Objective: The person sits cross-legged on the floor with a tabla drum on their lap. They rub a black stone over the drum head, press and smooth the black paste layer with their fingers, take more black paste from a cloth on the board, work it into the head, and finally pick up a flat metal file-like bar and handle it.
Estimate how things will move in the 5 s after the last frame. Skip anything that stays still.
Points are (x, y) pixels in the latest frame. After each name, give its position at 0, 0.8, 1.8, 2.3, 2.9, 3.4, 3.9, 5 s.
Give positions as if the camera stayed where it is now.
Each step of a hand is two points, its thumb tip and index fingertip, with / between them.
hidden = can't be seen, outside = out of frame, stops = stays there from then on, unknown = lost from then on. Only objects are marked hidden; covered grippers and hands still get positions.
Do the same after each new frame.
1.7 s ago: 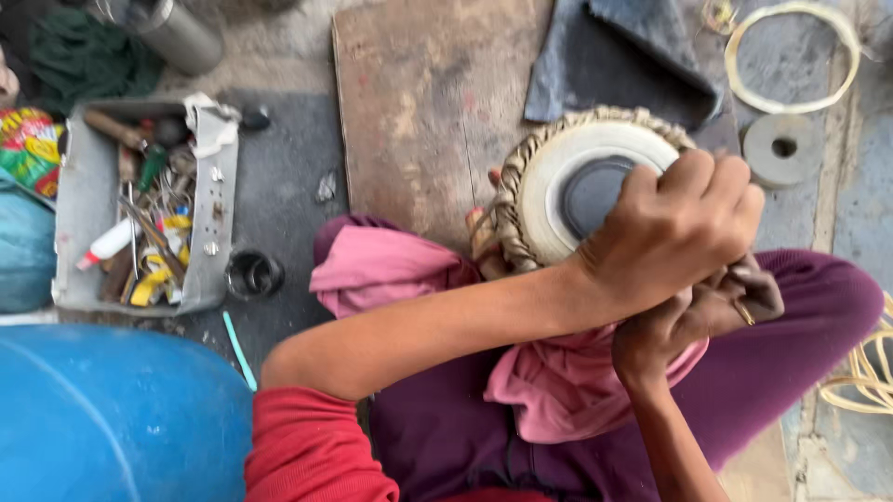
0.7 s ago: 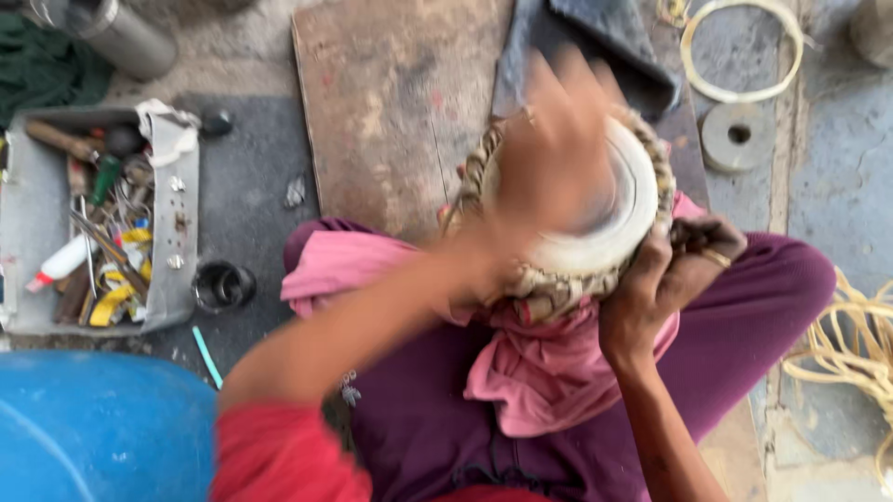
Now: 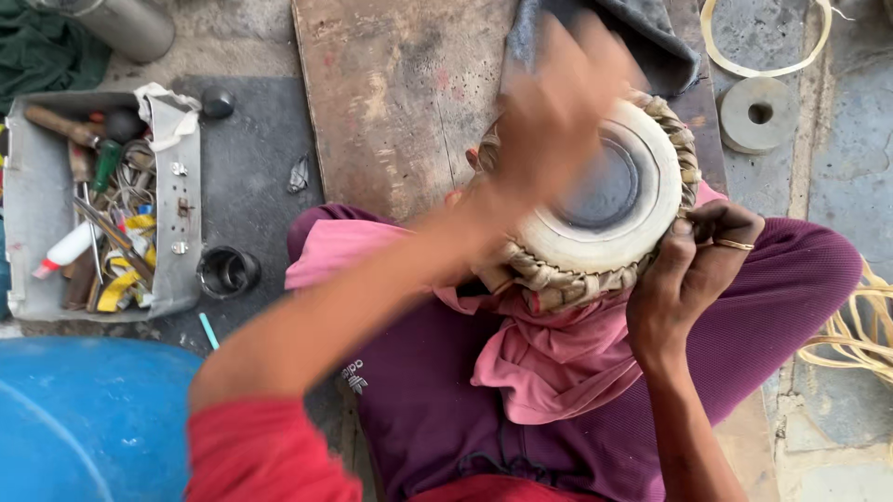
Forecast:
left hand: (593, 59)/(588, 64) (596, 89)/(591, 93) (637, 44)/(629, 53) (651, 73)/(641, 81) (647, 95)/(636, 104) (649, 164)/(636, 173) (635, 180)/(612, 191) (496, 124)/(482, 104)
right hand: (683, 227)/(686, 230) (680, 237)/(693, 231) (682, 237)/(690, 248) (684, 243)/(688, 246) (693, 258)/(689, 245) (692, 251)/(693, 253) (706, 247)/(698, 236) (761, 105)/(696, 102)

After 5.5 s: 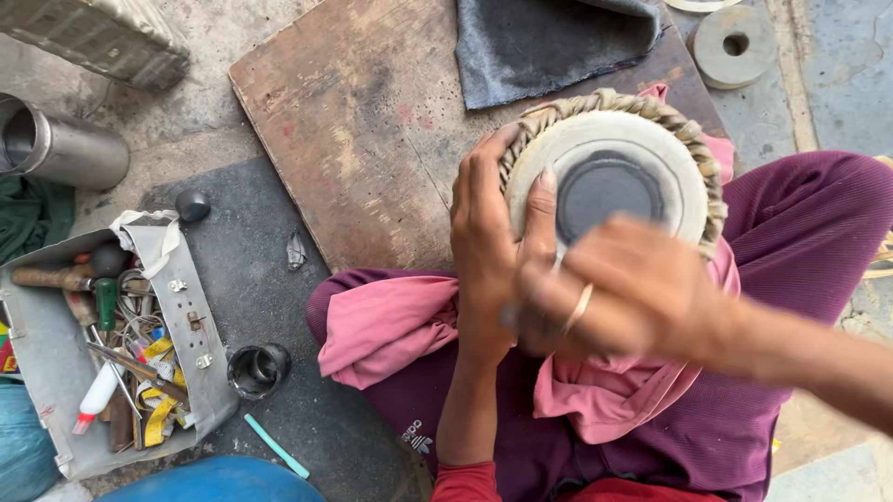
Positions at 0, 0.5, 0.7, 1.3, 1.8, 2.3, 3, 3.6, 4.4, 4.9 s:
tabla drum: (608, 199) (604, 206) (606, 204) (607, 203) (602, 193) (605, 202) (590, 196) (580, 210) (594, 208) (596, 205)
black polishing stone: (537, 332) (732, 72) (761, 264) (679, 315) (680, 187) (681, 100) (625, 379) hidden hidden hidden
black-stained denim cloth: (555, 45) (555, 45) (555, 45) (555, 45) (555, 45) (555, 45) (555, 45) (540, 27) (545, 52) (545, 52)
left hand: (541, 172)/(511, 129) (534, 174)/(510, 130) (537, 183)/(508, 139) (513, 178)/(509, 137) (477, 161)/(496, 138) (487, 171)/(487, 144) (675, 268)/(630, 182) (661, 266)/(621, 200) (617, 364)/(617, 300) (621, 372)/(616, 302)
right hand: (540, 263)/(532, 246) (737, 14)/(744, 38) (792, 184)/(773, 215) (657, 306)/(656, 288) (500, 242)/(495, 217) (655, 76)/(672, 52) (675, 71)/(701, 26) outside (603, 438)/(608, 420) (583, 416)/(572, 398)

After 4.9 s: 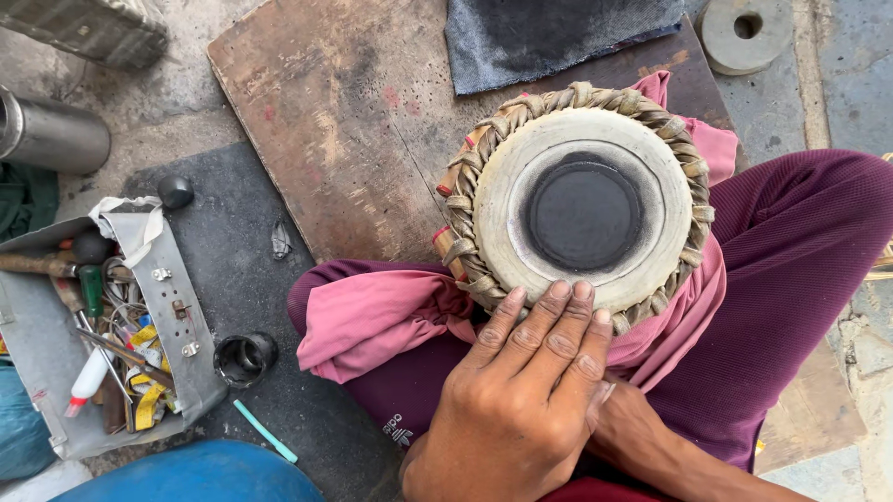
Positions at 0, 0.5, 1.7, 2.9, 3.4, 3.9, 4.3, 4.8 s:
tabla drum: (582, 212) (581, 211) (560, 256) (567, 265) (574, 268) (576, 257) stops
left hand: (599, 387)/(598, 316) (599, 381)/(597, 304) (597, 297)/(571, 263) (626, 308)/(592, 282) (620, 310)/(583, 287) (620, 287)/(587, 309) (619, 284)/(582, 312) (612, 282)/(582, 307)
right hand: (569, 410)/(559, 392) (582, 452)/(575, 424) outside outside outside outside outside outside

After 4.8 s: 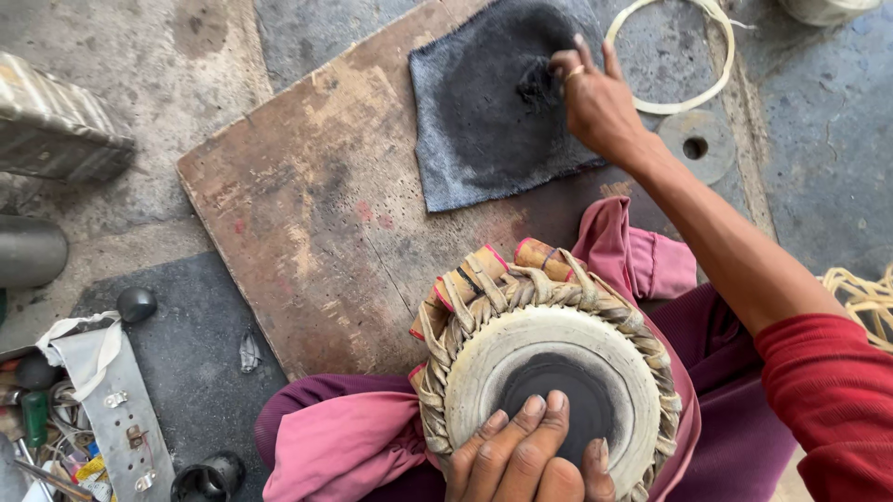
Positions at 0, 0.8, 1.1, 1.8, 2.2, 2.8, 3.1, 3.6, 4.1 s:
left hand: (592, 435)/(563, 458) (596, 443)/(563, 461) (597, 443)/(563, 461) (590, 444)/(560, 463) (587, 452)/(560, 450) (592, 456)/(562, 424) (581, 447)/(556, 423) (574, 438)/(548, 436) (568, 431)/(546, 413)
right hand: (578, 91)/(563, 68) (566, 106)/(559, 80) (581, 98)/(556, 75) (567, 95)/(558, 76) (570, 103)/(553, 86) (579, 100)/(560, 75) (558, 105)/(554, 86) (569, 96)/(550, 69) (553, 126)/(544, 102)

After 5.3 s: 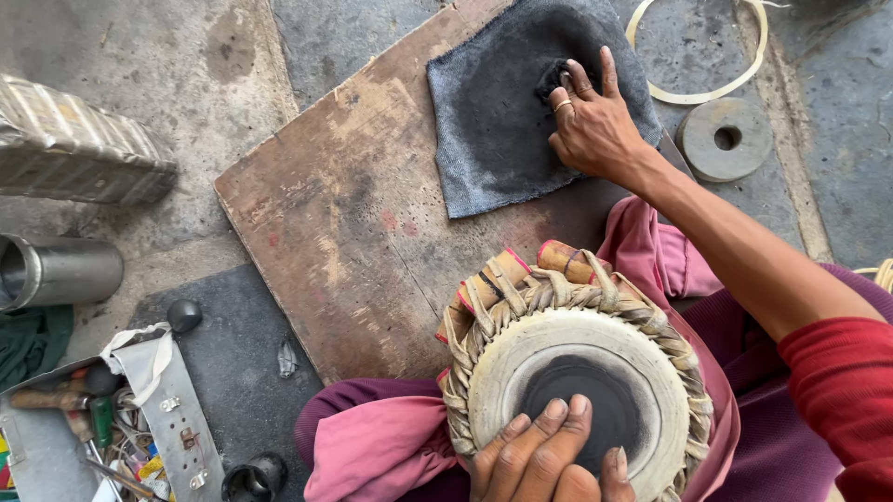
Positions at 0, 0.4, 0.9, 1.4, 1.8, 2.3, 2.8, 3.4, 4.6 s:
tabla drum: (576, 395) (578, 395) (578, 394) (576, 394) (579, 394) (581, 398) (578, 375) (583, 401) (588, 423)
left hand: (608, 449)/(582, 472) (609, 442)/(585, 466) (613, 435)/(590, 469) (612, 438)/(590, 467) (617, 441)/(595, 470) (618, 444)/(594, 479) (615, 421)/(589, 436) outside/(587, 499) (544, 359)/(521, 302)
right hand: (557, 129)/(565, 92) (571, 142)/(577, 97) (588, 100)/(572, 71) (575, 91)/(565, 78) (589, 82)/(589, 65) (568, 114)/(571, 99) (602, 57)/(604, 45) (792, 144)/(857, 91) outside/(621, 500)

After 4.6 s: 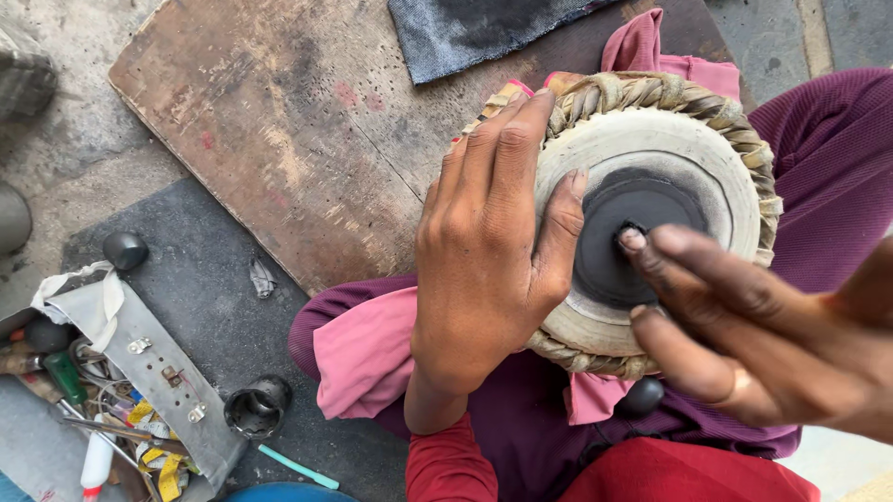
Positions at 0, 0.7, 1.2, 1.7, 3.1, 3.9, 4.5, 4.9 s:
left hand: (572, 178)/(543, 104) (574, 174)/(542, 105) (572, 176)/(544, 103) (571, 172)/(541, 100) (569, 188)/(545, 116) (562, 193)/(543, 121) (551, 187)/(541, 122) (550, 190)/(538, 120)
right hand: (676, 334)/(664, 318) (702, 277)/(720, 273) (702, 275)/(696, 275) (695, 323)/(679, 297) (707, 286)/(664, 250) (703, 278)/(664, 243) (693, 277)/(654, 254) (682, 282)/(651, 251)

